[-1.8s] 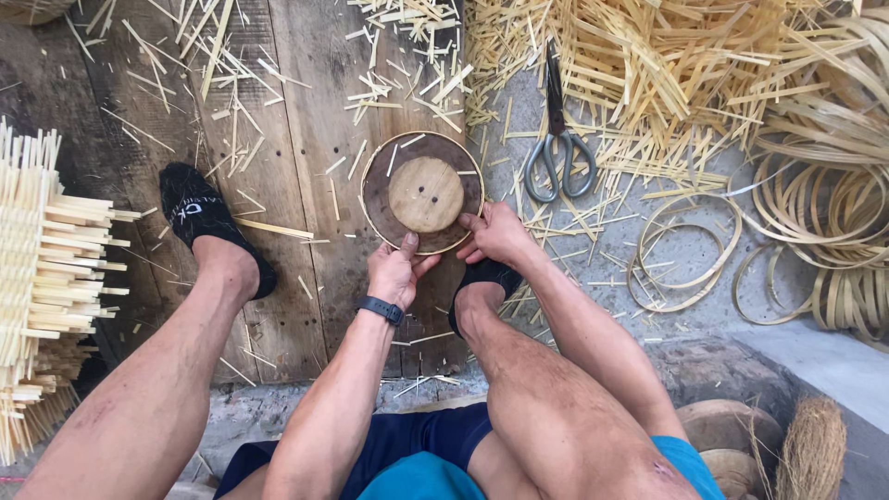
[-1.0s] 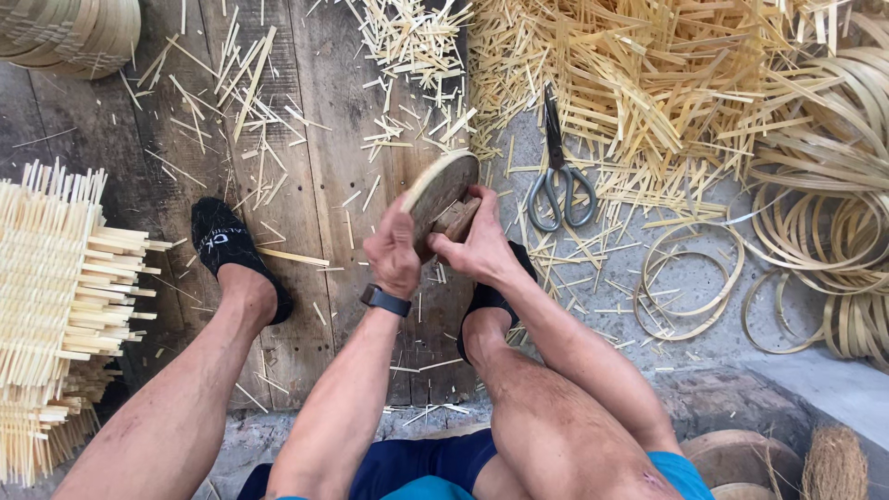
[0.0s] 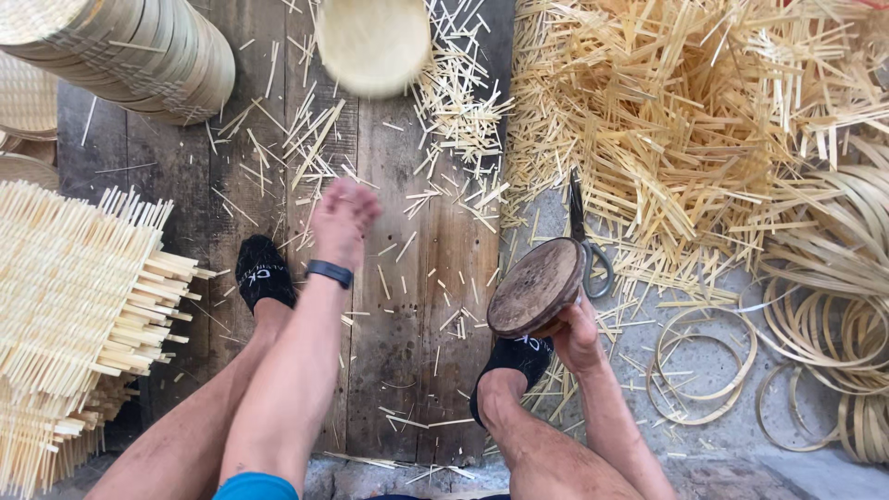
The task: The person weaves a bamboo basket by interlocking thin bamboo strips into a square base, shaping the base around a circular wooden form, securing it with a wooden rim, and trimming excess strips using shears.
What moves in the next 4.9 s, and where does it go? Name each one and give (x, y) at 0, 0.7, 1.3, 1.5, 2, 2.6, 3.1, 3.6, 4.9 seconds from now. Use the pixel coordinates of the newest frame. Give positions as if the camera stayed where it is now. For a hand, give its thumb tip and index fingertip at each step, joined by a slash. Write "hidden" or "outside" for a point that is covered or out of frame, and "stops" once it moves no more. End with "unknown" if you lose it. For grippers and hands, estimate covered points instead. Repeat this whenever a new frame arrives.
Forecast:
round wooden form: (536, 287) (418, 278) (386, 268) (382, 275) (382, 281) (384, 280) (391, 287) hidden hidden
woven bamboo mat: (72, 289) (72, 289) (52, 268) (40, 271) (55, 271) outside (292, 162) (447, 252) (444, 231)
left hand: (354, 189)/(348, 181) (346, 268)/(339, 234) (136, 318)/(121, 278) (128, 319)/(130, 293) (117, 308)/(131, 285) (29, 290)/(48, 280) (262, 296)/(284, 266) (392, 271)/(359, 233) (441, 306)/(462, 255)
right hand: (563, 308)/(550, 279) (475, 279)/(463, 283) (477, 285)/(471, 292) (474, 285)/(468, 291) (472, 286)/(469, 292) (477, 287)/(470, 290) (505, 271)/(481, 272) (490, 267)/(495, 253) (524, 250)/(537, 242)

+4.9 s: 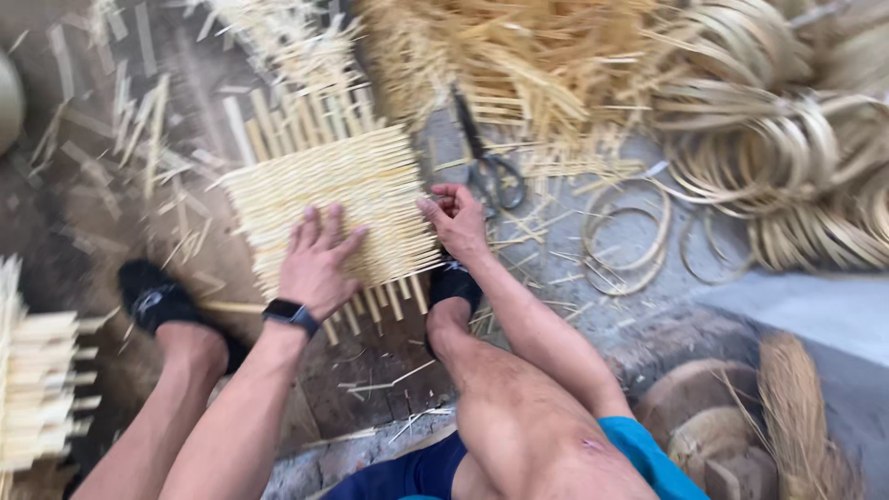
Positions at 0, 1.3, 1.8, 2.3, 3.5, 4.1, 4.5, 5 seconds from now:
woven bamboo mat: (333, 208) (331, 235) stops
bamboo rim hoop: (628, 226) (602, 189) (455, 395) (426, 399) (355, 255) (341, 254) (344, 283) (345, 283)
left hand: (361, 285)/(364, 227) (454, 224)/(458, 183) (318, 287)/(367, 267) (275, 266)/(322, 325) (137, 268)/(293, 230) (197, 256)/(259, 247) (262, 233)/(273, 259) (248, 231)/(275, 262)
right hand: (427, 201)/(438, 189) (481, 310)/(499, 275) (382, 325)/(365, 302) (334, 348)/(354, 334) (429, 167)/(407, 181) (423, 175)/(394, 179) (390, 188)/(403, 229) (392, 192)/(406, 229)

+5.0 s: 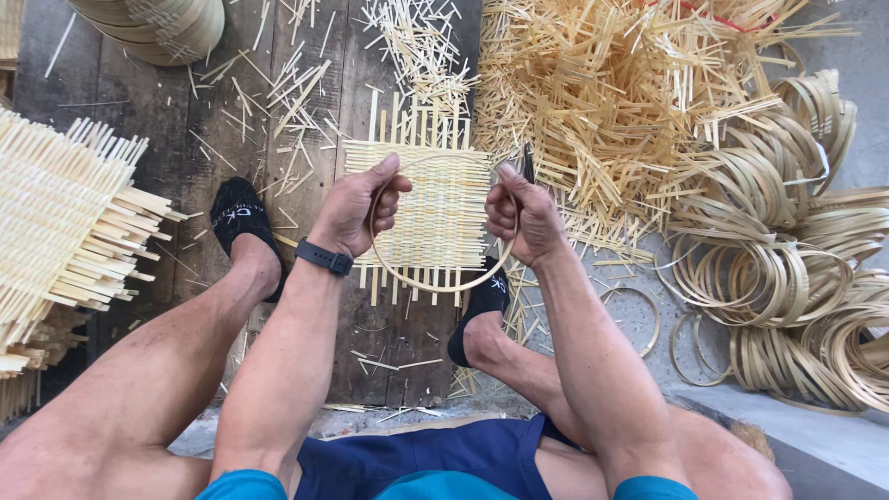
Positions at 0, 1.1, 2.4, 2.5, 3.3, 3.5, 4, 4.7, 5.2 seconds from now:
woven bamboo mat: (417, 206) (417, 206) (417, 206) (417, 206) (417, 194) (419, 177) (418, 172) (420, 171) (421, 161)
bamboo rim hoop: (444, 222) (426, 194) (422, 212) (422, 212) (417, 218) (423, 206) (425, 205) (425, 206) (420, 201)
left hand: (390, 157)/(398, 187) (361, 156)/(376, 175) (375, 207)/(365, 202) (375, 207)/(364, 201) (373, 211)/(364, 206) (412, 171)/(407, 160) (426, 161)/(423, 160) stops
right hand: (506, 168)/(502, 202) (493, 182)/(490, 188) (473, 212)/(478, 207) (472, 212)/(478, 207) (462, 217)/(469, 212) (396, 265)/(407, 194) (388, 256)/(396, 202) (394, 256)/(397, 208) (423, 193)/(426, 165)

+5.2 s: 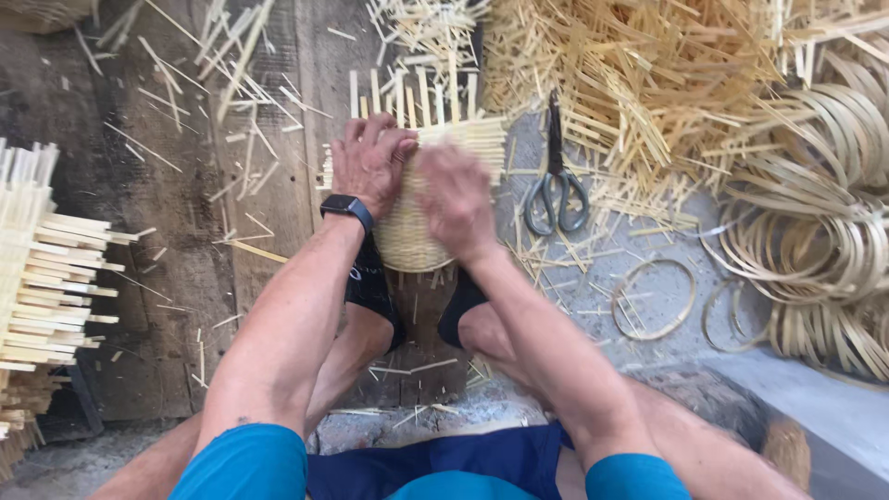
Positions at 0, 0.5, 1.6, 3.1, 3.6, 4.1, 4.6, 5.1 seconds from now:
round wooden form: hidden hidden hidden (442, 207) (458, 200) (465, 208) stops
woven bamboo mat: (417, 192) (419, 211) (473, 224) (442, 207) (458, 200) (466, 208) stops
bamboo rim hoop: (418, 204) (419, 216) (470, 237) (441, 210) (458, 205) (467, 210) stops
large metal shears: (556, 172) (556, 172) (556, 172) (546, 267) (538, 227) (530, 192) (510, 189) (516, 187)
left hand: (413, 144)/(410, 139) (411, 147)/(409, 154) (465, 256)/(460, 240) (478, 226)/(427, 175) (490, 225)/(462, 165) (487, 239)/(483, 168) (469, 254)/(495, 185) (475, 248)/(489, 182)
right hand: (421, 194)/(422, 160) (438, 142)/(431, 148) (747, 225)/(747, 227) (535, 289)/(554, 261) (540, 236)/(564, 219) (529, 221)/(562, 199) (536, 209)/(553, 189) (537, 211)/(555, 191)

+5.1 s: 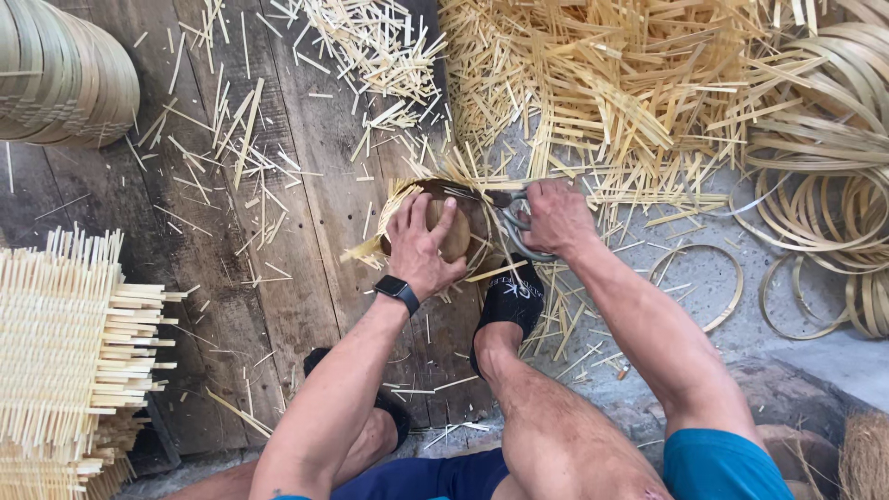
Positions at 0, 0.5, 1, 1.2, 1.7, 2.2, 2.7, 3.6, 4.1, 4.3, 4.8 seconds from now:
round wooden form: (438, 229) (430, 229) (419, 224) (426, 226) (427, 226) (429, 228) (426, 230) (429, 238) stops
woven bamboo mat: (438, 229) (430, 229) (419, 224) (426, 226) (427, 226) (429, 228) (426, 230) (429, 238) stops
bamboo rim hoop: (438, 231) (430, 230) (420, 225) (426, 226) (427, 227) (429, 228) (426, 230) (426, 237) stops
left hand: (460, 261)/(456, 198) (444, 274)/(463, 212) (456, 243)/(417, 194) (453, 257)/(434, 199) (456, 249)/(445, 203) (448, 269)/(460, 221) (453, 250)/(400, 201) (427, 275)/(440, 205) (421, 279)/(441, 215) stops
right hand: (526, 218)/(543, 195) (530, 212)/(535, 193) (517, 222)/(547, 192) (507, 219)/(530, 195) (501, 218)/(522, 186) (514, 214)/(528, 193) (530, 219)/(528, 193) (518, 204)/(523, 193) (504, 228)/(519, 199) (512, 235)/(525, 210) (521, 211)/(519, 179)

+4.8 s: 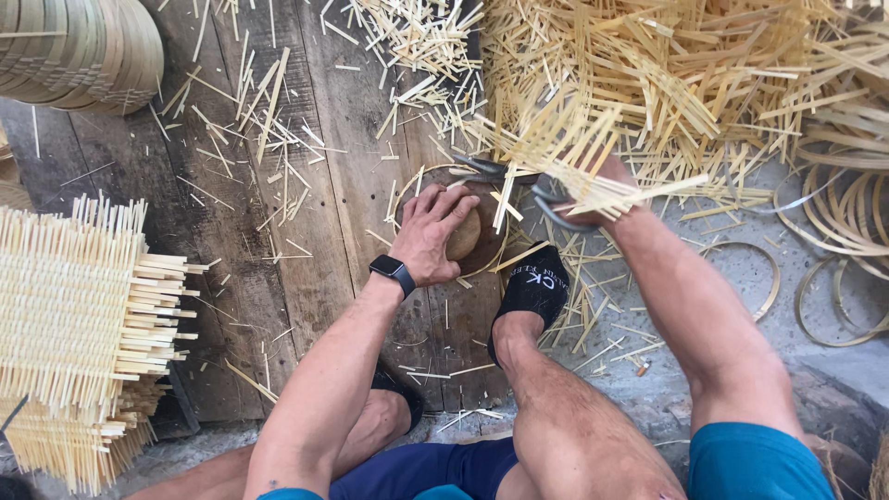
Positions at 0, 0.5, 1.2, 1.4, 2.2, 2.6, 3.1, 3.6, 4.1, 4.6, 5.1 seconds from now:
round wooden form: (454, 225) (455, 222) (455, 234) (459, 235) (454, 239) (452, 219) (463, 211) (491, 208) (525, 233) (548, 236) (487, 223)
woven bamboo mat: (454, 225) (455, 222) (457, 231) (460, 231) (454, 240) (451, 220) (453, 209) (483, 200) (408, 219) (328, 99) hidden
bamboo rim hoop: (451, 222) (453, 222) (457, 231) (460, 231) (454, 240) (451, 220) (455, 210) (483, 200) (408, 219) (328, 99) hidden
large metal shears: (528, 181) (617, 121) (597, 167) stops
left hand: (450, 265)/(475, 200) (468, 260)/(458, 192) (470, 177)/(460, 173) (467, 172)/(460, 166) (400, 231)/(399, 229) (422, 253)/(427, 250) (422, 249)/(423, 234) (479, 232)/(462, 191) (354, 195)/(367, 194) (294, 160)/(299, 146) (442, 210)/(435, 194)
right hand: (556, 197)/(557, 163) (589, 151)/(630, 138) (500, 217)/(503, 216) (501, 219)/(507, 219) (505, 237)/(499, 234) (492, 247)/(492, 258) (503, 231)/(507, 225) (478, 236)/(511, 195) (554, 257)/(539, 216) (572, 259)/(571, 211) (548, 224)/(514, 222)

